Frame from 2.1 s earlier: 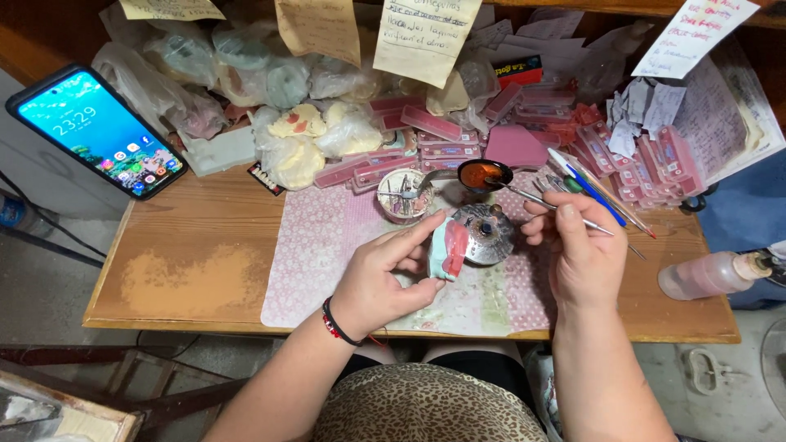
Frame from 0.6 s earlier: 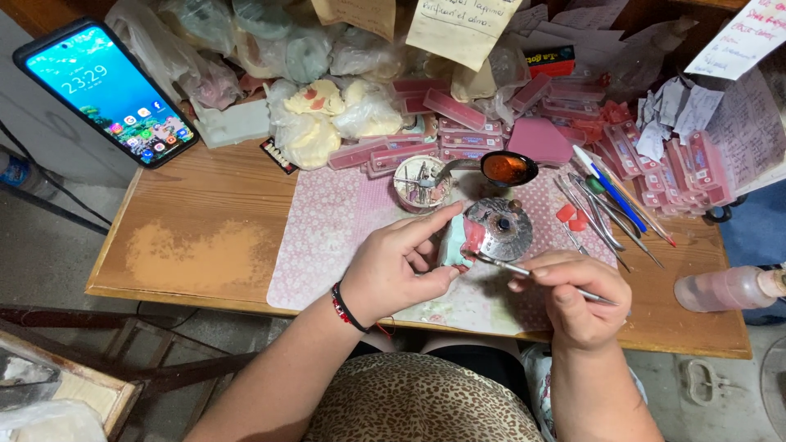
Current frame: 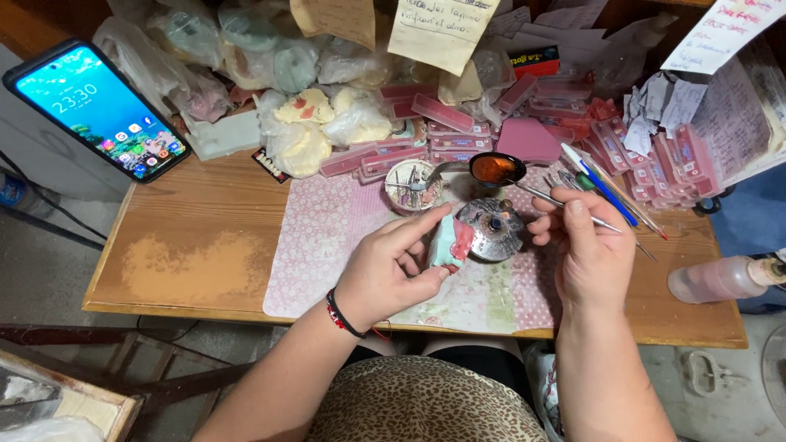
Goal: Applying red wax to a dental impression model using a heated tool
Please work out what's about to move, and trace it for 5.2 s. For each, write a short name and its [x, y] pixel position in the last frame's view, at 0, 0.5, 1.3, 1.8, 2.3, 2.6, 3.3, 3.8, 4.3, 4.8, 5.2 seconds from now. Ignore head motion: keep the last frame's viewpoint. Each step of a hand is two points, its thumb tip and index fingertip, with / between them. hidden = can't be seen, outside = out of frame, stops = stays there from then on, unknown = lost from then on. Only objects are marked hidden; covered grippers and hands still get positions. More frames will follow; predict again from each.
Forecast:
metal wax spatula: [572, 211] [541, 261] [537, 273] [539, 267] [540, 270] [530, 272] [580, 212] [569, 224] [535, 265] [533, 274] [528, 277]
right hand: [571, 202]/[558, 195] [566, 265]/[544, 257] [547, 282]/[527, 269] [552, 282]/[532, 268] [555, 287]/[534, 270] [543, 292]/[523, 272] [583, 204]/[565, 196] [591, 226]/[566, 210] [550, 279]/[528, 262] [541, 289]/[520, 274] [538, 294]/[516, 278]

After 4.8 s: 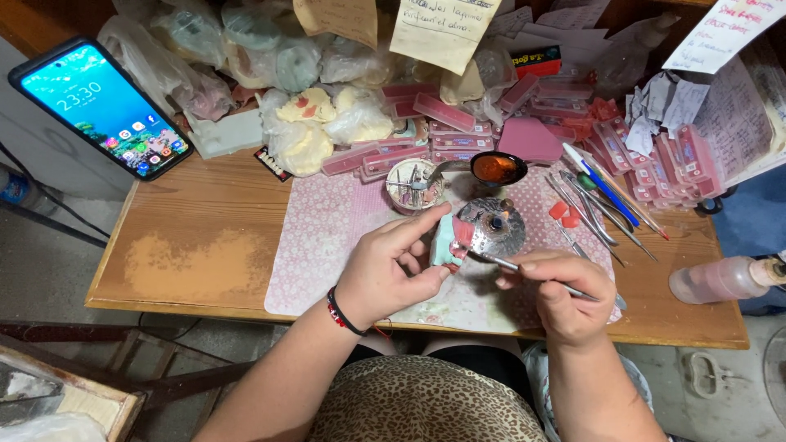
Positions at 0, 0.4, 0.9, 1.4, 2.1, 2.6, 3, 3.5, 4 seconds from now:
mint green dental model: [442, 242] [442, 242] [440, 240] [442, 242] [442, 240] [436, 233] [426, 223] [418, 213] [416, 209]
red wax denture base: [462, 237] [461, 237] [460, 236] [460, 239] [460, 236] [453, 230] [442, 221] [435, 211] [432, 209]
metal wax spatula: [533, 274] [528, 276] [538, 274] [534, 260] [569, 253] [578, 215] [604, 233] [554, 254] [568, 262]
left hand: [438, 272]/[440, 211] [438, 272]/[441, 211] [438, 272]/[439, 211] [439, 273]/[440, 210] [440, 270]/[438, 209] [439, 264]/[442, 200] [436, 254]/[427, 192] [425, 247]/[414, 188] [425, 243]/[414, 184]
right hand: [541, 289]/[520, 274] [538, 293]/[516, 278] [554, 292]/[529, 277] [555, 280]/[532, 259] [588, 266]/[553, 242] [581, 215]/[575, 204] [589, 262]/[597, 218] [562, 262]/[557, 254] [412, 373]/[413, 301]

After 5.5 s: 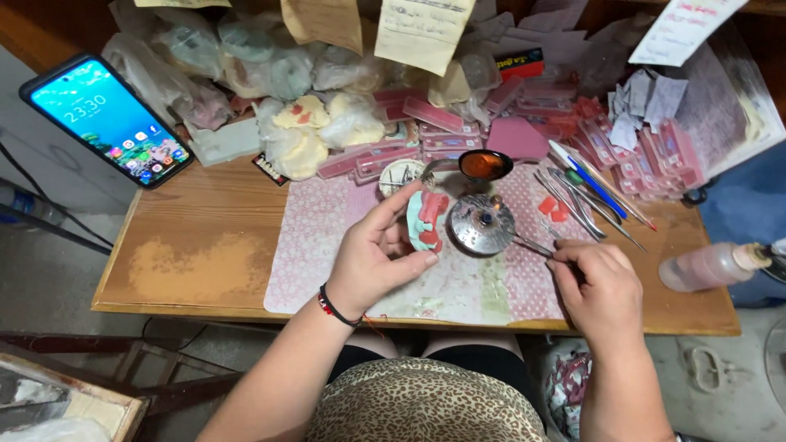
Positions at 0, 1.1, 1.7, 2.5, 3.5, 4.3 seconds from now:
mint green dental model: [418, 221] [429, 228] [428, 232] [421, 235] [431, 237] [430, 237]
red wax denture base: [432, 215] [427, 222] [436, 244] [437, 234] [446, 236] [446, 237]
metal wax spatula: [545, 252] [549, 249] [561, 237] [564, 199] [515, 253] [557, 204]
left hand: [435, 261]/[415, 185] [439, 270]/[424, 183] [441, 265]/[445, 205] [435, 263]/[436, 191] [425, 267]/[440, 199] [426, 265]/[441, 199]
right hand: [551, 259]/[557, 259] [524, 242]/[535, 231] [554, 230]/[538, 226] [566, 191]/[551, 187] [531, 264]/[516, 255] [569, 206]/[554, 195]

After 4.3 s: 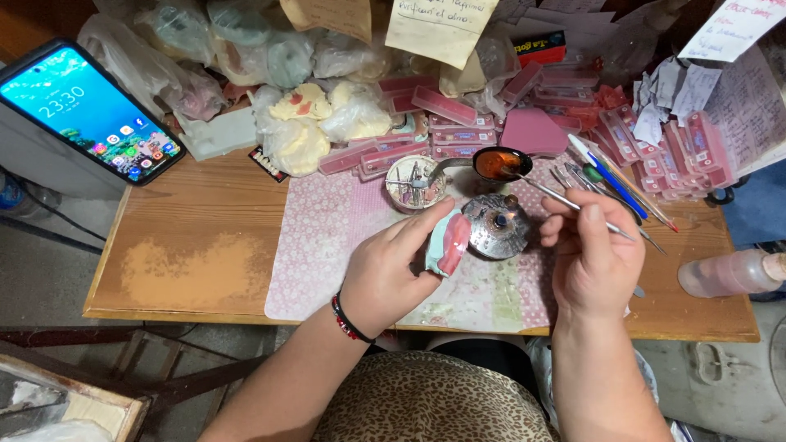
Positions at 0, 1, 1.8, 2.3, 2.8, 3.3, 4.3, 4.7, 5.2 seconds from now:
mint green dental model: [437, 242] [435, 243] [431, 242] [431, 242] [429, 244] [430, 245] [430, 239] [427, 242] [456, 269]
metal wax spatula: [578, 209] [531, 251] [523, 282] [532, 287] [525, 273] [524, 253] [580, 211] [596, 219] [578, 252]
left hand: [432, 270]/[450, 201] [432, 268]/[449, 201] [433, 268]/[442, 201] [432, 269]/[440, 202] [432, 270]/[441, 204] [432, 271]/[443, 205] [444, 272]/[434, 189] [446, 279]/[436, 188] [438, 296]/[452, 198]
right hand: [590, 208]/[572, 195] [550, 265]/[529, 246] [527, 300]/[509, 282] [530, 304]/[512, 287] [532, 294]/[517, 274] [544, 274]/[526, 250] [586, 212]/[580, 201] [596, 219]/[590, 207] [584, 281]/[561, 261]

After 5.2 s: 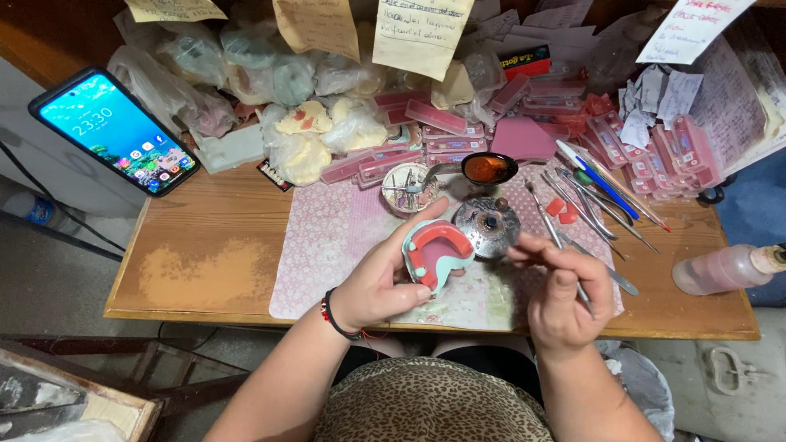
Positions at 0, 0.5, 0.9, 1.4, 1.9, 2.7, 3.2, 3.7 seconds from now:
mint green dental model: [442, 262] [442, 268] [439, 260] [428, 249] [429, 251] [405, 239] [325, 233] [324, 232]
red wax denture base: [436, 249] [437, 254] [438, 246] [450, 240] [450, 241] [509, 234] [451, 255] [437, 260]
metal wax spatula: [559, 246] [551, 270] [534, 278] [513, 260] [508, 261] [573, 266] [520, 269] [501, 275]
left hand: [429, 290]/[440, 199] [432, 308]/[443, 209] [443, 297]/[448, 209] [451, 287]/[436, 208] [445, 281]/[432, 214] [421, 279]/[403, 205] [339, 269]/[313, 207] [404, 280]/[399, 263]
right hand: [564, 272]/[544, 255] [500, 301]/[501, 287] [455, 304]/[494, 305] [441, 285]/[482, 297] [438, 284]/[476, 295] [494, 264]/[534, 291] [449, 285]/[485, 308] [434, 286]/[474, 307]

